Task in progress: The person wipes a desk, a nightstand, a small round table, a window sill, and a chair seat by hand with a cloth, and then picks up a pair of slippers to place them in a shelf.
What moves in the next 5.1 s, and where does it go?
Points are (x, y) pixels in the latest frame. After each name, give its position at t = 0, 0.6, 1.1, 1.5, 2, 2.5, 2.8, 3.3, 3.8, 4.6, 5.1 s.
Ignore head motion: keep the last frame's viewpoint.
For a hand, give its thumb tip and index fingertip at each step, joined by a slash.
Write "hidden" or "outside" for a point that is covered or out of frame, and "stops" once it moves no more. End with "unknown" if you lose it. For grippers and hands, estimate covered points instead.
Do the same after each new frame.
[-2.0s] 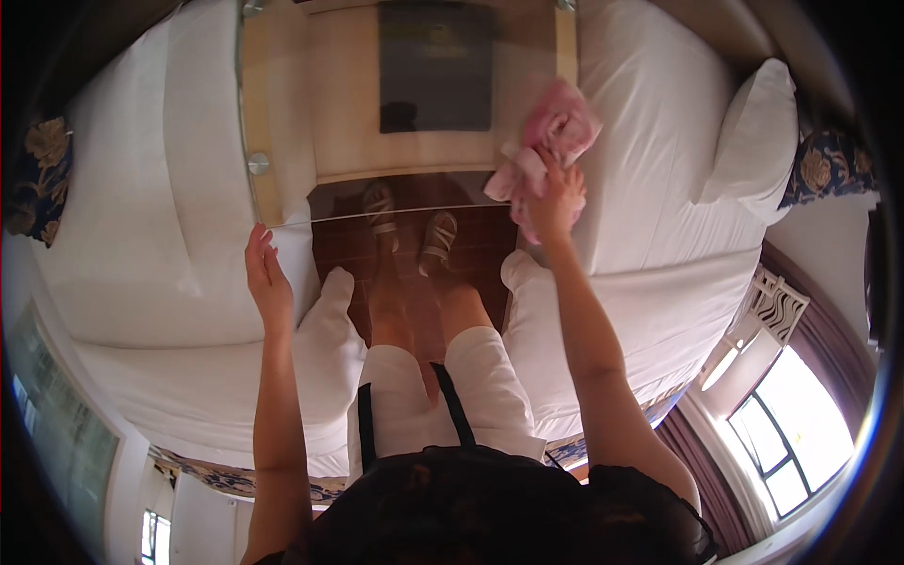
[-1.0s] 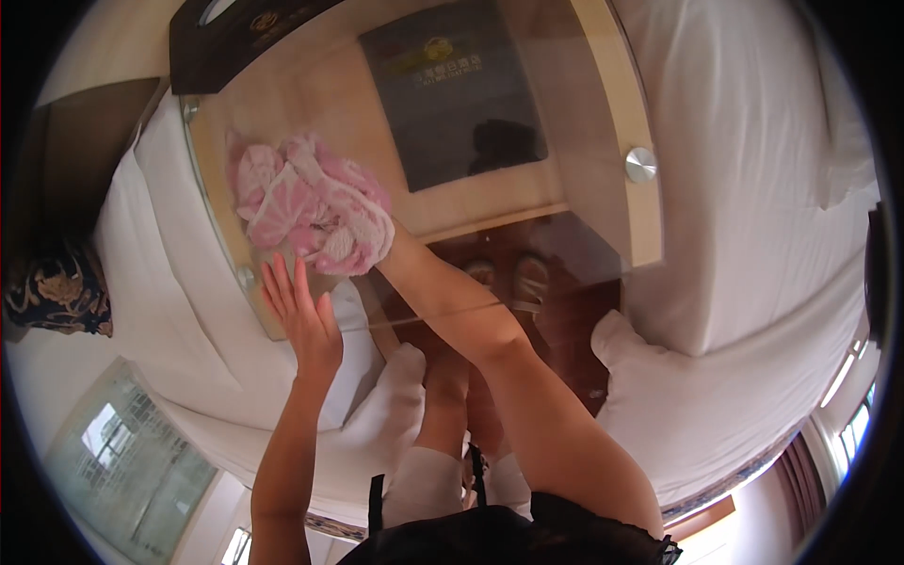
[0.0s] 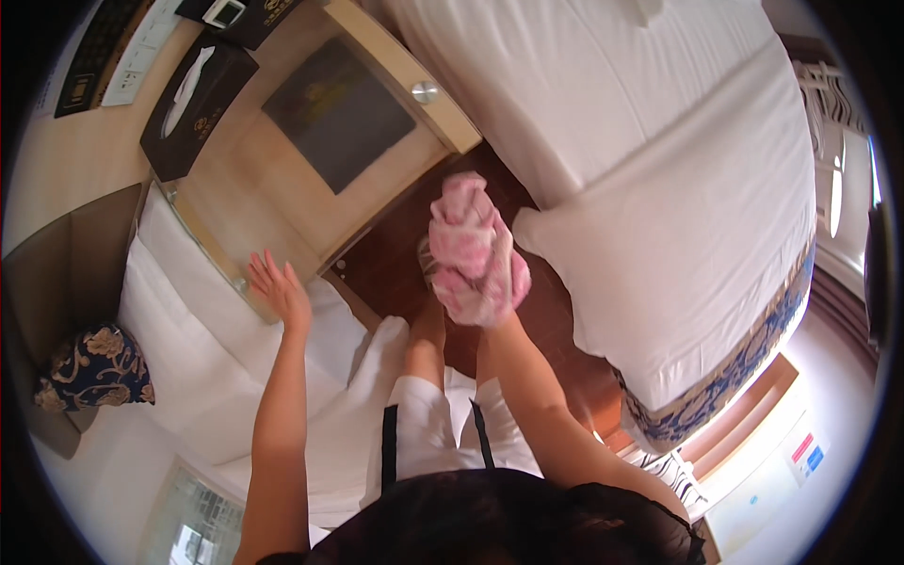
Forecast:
pink floral cloth: (475, 251) (433, 238) (316, 169) (329, 236) (407, 164) (370, 104) (409, 158) (413, 152) (374, 197) (505, 368) (634, 503)
dark folder with gold logo: (339, 113) (339, 113) (339, 113) (339, 113) (339, 113) (350, 127) (350, 129) (356, 138) (333, 147) (353, 120) hidden
left hand: (287, 261)/(267, 246) (335, 313)/(323, 298) (347, 246)/(330, 244) (344, 289)/(344, 284) (349, 220)/(336, 214) (344, 174)/(320, 163) (345, 176)/(325, 167) (340, 160)/(340, 160) (298, 170)/(297, 174) (432, 313)/(431, 302) (612, 462)/(610, 452)
right hand: (461, 257)/(476, 224) (430, 222)/(421, 215) (311, 169)/(295, 155) (329, 251)/(317, 248) (399, 160)/(394, 146) (350, 126)/(347, 118) (394, 188)/(388, 179) (403, 167)/(399, 154) (364, 210)/(361, 198) (513, 365)/(511, 371) (640, 508)/(640, 497)

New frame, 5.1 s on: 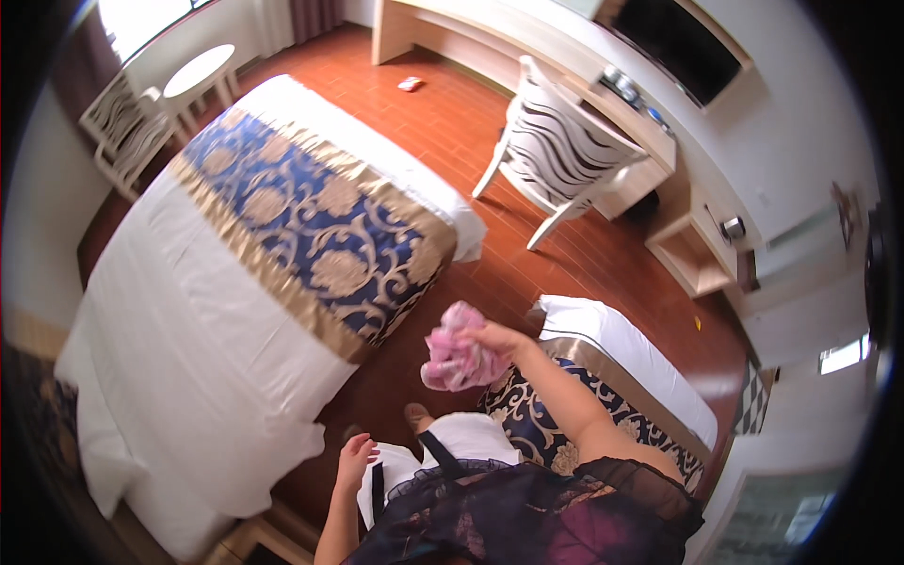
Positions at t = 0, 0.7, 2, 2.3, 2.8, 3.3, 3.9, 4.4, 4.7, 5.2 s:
pink floral cloth: (460, 350) (540, 144) (584, 57) (529, 25) (558, 34) (483, 10) (454, 1) outside (497, 3) outside
left hand: (374, 440)/(375, 434) (520, 138)/(533, 146) (472, 22)/(470, 25) (488, 14)/(487, 14) (465, 12)/(459, 7) (401, 14)/(399, 14) outside outside outside outside
right hand: (469, 332)/(459, 332) (578, 124)/(564, 127) (582, 56)/(600, 63) (524, 28)/(529, 26) (551, 31)/(560, 35) (485, 12)/(491, 10) (457, 2)/(462, 0) outside (487, 6)/(493, 6) (483, 10)/(491, 10)

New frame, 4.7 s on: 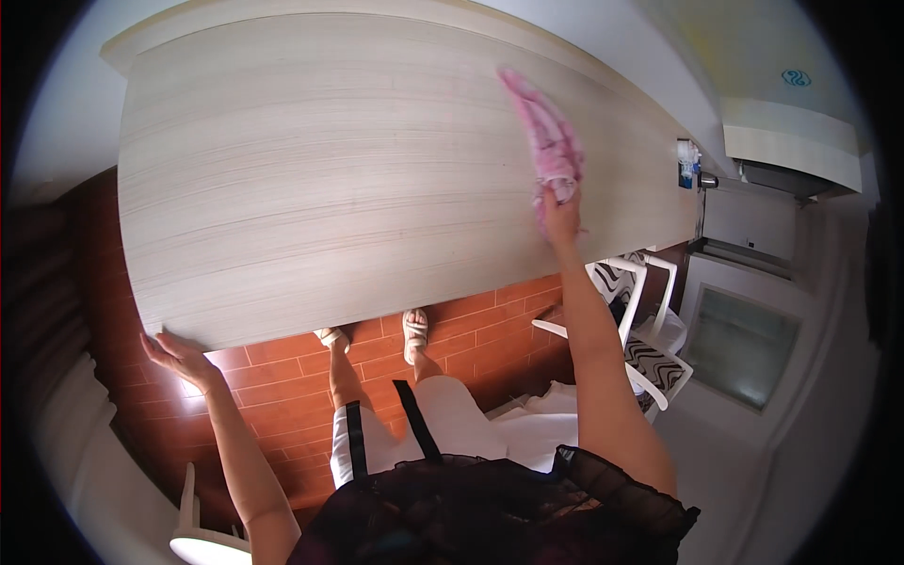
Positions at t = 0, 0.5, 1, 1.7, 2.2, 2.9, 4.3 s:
pink floral cloth: (548, 144) (388, 274) (537, 140) (606, 182) (608, 184) (516, 238) (152, 534)
left hand: (162, 332)/(147, 330) (155, 358)/(136, 362) (300, 274)/(259, 264) (479, 166)/(466, 174) (480, 165)/(466, 173) (337, 299)/(319, 280) outside/(288, 564)
right hand: (531, 190)/(548, 180) (525, 214)/(539, 191) (511, 140)/(517, 129) (592, 191)/(608, 182) (593, 191)/(608, 181) (512, 261)/(520, 239) (138, 533)/(139, 528)

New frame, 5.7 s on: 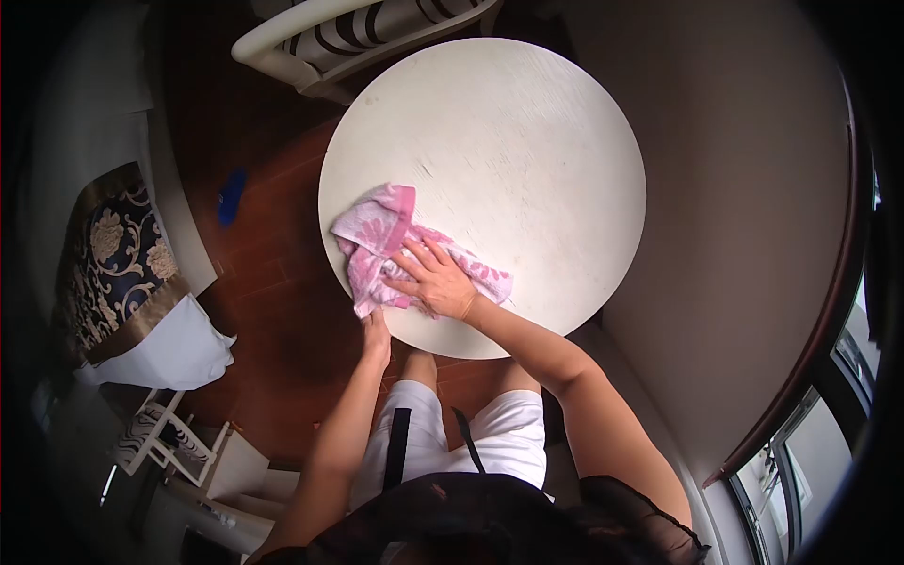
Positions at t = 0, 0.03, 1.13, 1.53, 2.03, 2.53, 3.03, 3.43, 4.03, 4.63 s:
pink floral cloth: (400, 254) (384, 236) hidden (820, 226) (722, 420) (635, 446) (465, 522) outside (350, 542) (350, 542)
left hand: (369, 299)/(360, 298) (370, 300)/(361, 298) (380, 299)/(369, 283) (468, 304)/(454, 276) (619, 367)/(617, 338) (665, 449)/(666, 433) outside/(456, 558) outside (284, 529)/(286, 525) (257, 507)/(261, 503)
right hand: (416, 281)/(402, 266) (398, 272)/(381, 258) unknown

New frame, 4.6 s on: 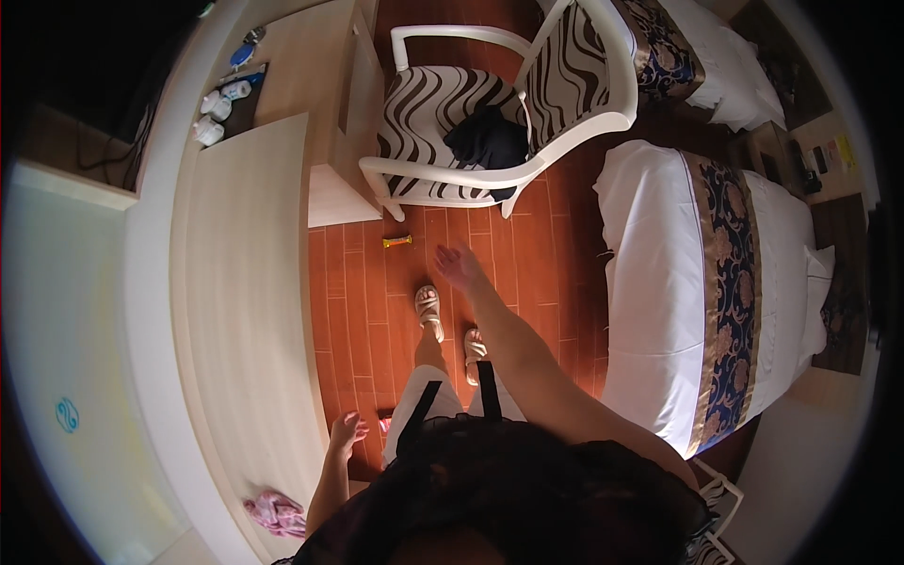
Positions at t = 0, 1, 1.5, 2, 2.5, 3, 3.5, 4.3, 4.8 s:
white armchair with zebra stripes: (487, 124) (519, 142) (542, 123) (542, 123) (529, 156) (540, 155) (528, 210) (664, 486) (608, 559)
black garment: (487, 141) (487, 141) (564, 161) (406, 119) (311, 54) hidden hidden hidden hidden
left hand: (359, 413)/(361, 412) (369, 296)/(371, 295) (446, 172)/(444, 181) (420, 93)/(419, 103) (416, 76)/(403, 77) (435, 79)/(431, 79) (470, 56)/(474, 55) (733, 219)/(736, 227) (746, 486)/(752, 479)
right hand: (459, 236)/(447, 245) (556, 212)/(554, 216) (549, 167)/(574, 149) (524, 162)/(523, 158) (591, 228)/(605, 253) (563, 232)/(565, 242) (410, 293)/(413, 307) (312, 347)/(314, 360) (460, 504)/(448, 506)

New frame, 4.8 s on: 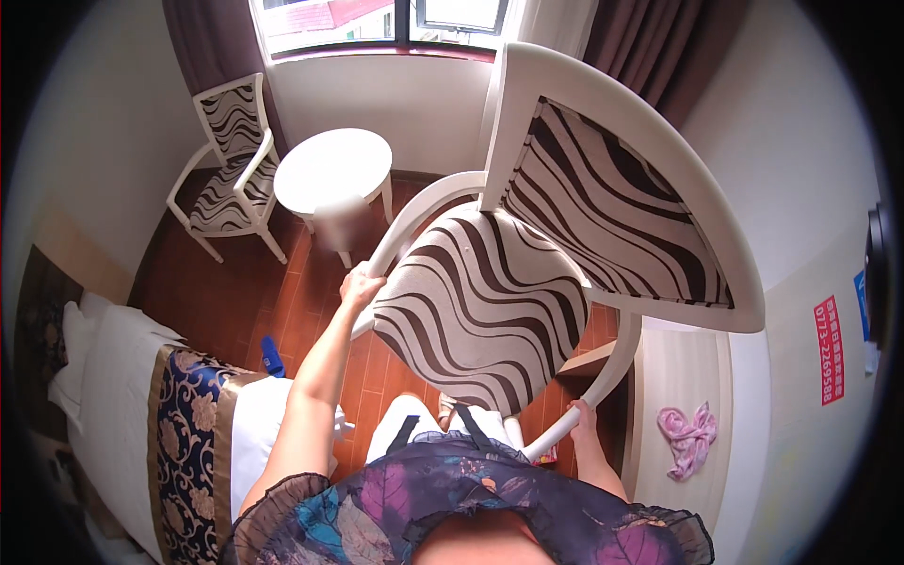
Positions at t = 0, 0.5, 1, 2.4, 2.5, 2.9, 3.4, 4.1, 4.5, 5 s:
pink floral cloth: (686, 439) (686, 439) (686, 439) outside outside (511, 396) (529, 371) (548, 377) (504, 367) (518, 331)
white armchair with zebra stripes: (501, 275) (514, 238) (521, 266) (516, 302) stops
left hand: (381, 282)/(370, 274) (420, 230)/(412, 228) (425, 261)/(418, 264) (608, 527)/(630, 495) (599, 533)/(609, 515) (530, 392)/(535, 397) (500, 353)/(498, 356) (452, 341)/(455, 310) unknown
right hand: (573, 404)/(580, 398) (576, 326)/(581, 326) (599, 325)/(602, 326) outside (662, 554)/(665, 544) (565, 348)/(571, 335) (520, 341)/(523, 330) (529, 354)/(532, 341) (488, 355)/(492, 342) (523, 279)/(526, 274)

